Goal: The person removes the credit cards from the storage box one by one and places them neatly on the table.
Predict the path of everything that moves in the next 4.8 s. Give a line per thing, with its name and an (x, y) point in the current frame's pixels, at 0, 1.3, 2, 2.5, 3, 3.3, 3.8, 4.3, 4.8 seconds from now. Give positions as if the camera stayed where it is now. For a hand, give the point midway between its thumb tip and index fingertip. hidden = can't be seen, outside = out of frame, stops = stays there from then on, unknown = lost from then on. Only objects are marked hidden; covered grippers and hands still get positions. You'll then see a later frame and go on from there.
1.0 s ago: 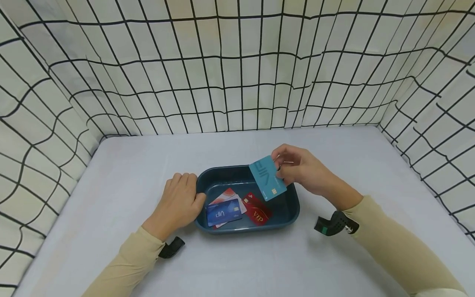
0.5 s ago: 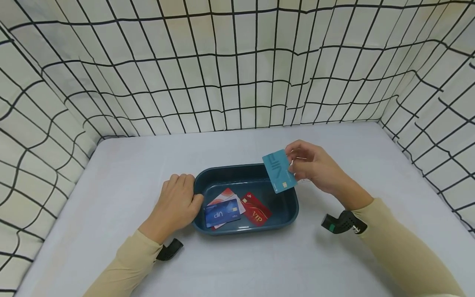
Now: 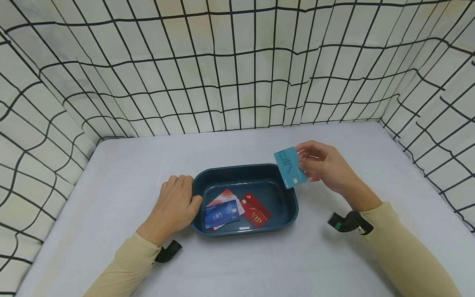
teal VIP card: (291, 167) (311, 155) (319, 154) (323, 160) (326, 163) stops
right hand: (288, 157) (308, 148) (316, 147) (318, 153) (321, 155) stops

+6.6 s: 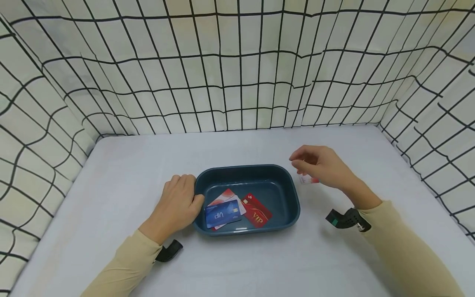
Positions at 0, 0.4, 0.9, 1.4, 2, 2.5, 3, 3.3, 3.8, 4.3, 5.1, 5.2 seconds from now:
right hand: (282, 163) (272, 172) (260, 184) (248, 195) (240, 200) (238, 202) (241, 202) (242, 198) (238, 201) (237, 201) (242, 202) (242, 201)

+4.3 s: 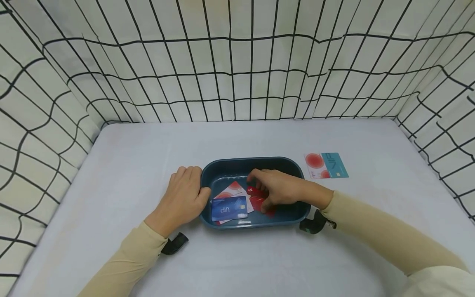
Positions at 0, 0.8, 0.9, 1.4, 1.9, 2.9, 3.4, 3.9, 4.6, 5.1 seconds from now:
red VIP card with gold lettering: (261, 201) (264, 205) (265, 206) (266, 205) (268, 202) (271, 200) (273, 194) (278, 188) (301, 176) (317, 165)
right hand: (244, 195) (249, 196) (249, 196) (249, 193) (253, 190) (260, 186) (264, 179) (272, 172) (296, 161) (315, 150)

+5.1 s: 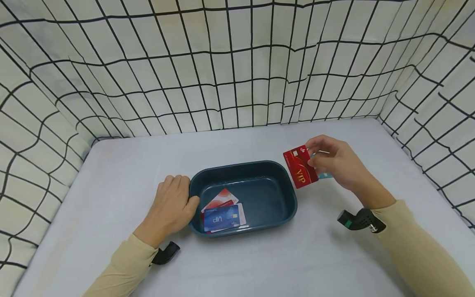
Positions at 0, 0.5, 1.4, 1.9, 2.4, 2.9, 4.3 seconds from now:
red VIP card with gold lettering: (301, 167) (311, 164) (326, 159) (331, 158) (335, 158) (339, 159) (340, 161)
right hand: (298, 152) (308, 149) (323, 145) (328, 144) (331, 145) (334, 146) (336, 151)

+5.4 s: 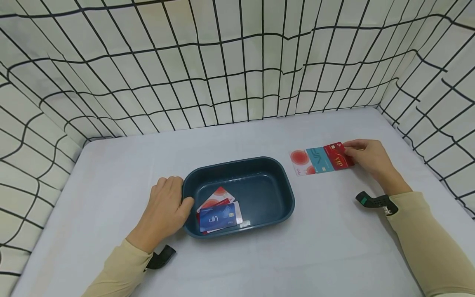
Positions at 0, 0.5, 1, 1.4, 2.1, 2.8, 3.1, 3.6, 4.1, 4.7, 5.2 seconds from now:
right hand: (334, 146) (336, 145) (336, 144) (334, 143) (313, 148) (285, 153) (270, 160) (244, 176) (223, 191) (207, 207) (203, 212)

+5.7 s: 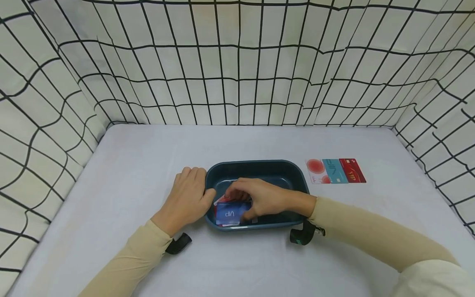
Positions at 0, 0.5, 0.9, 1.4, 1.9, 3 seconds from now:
right hand: (224, 208) (224, 211) (226, 211) (226, 211) (229, 206) (231, 200)

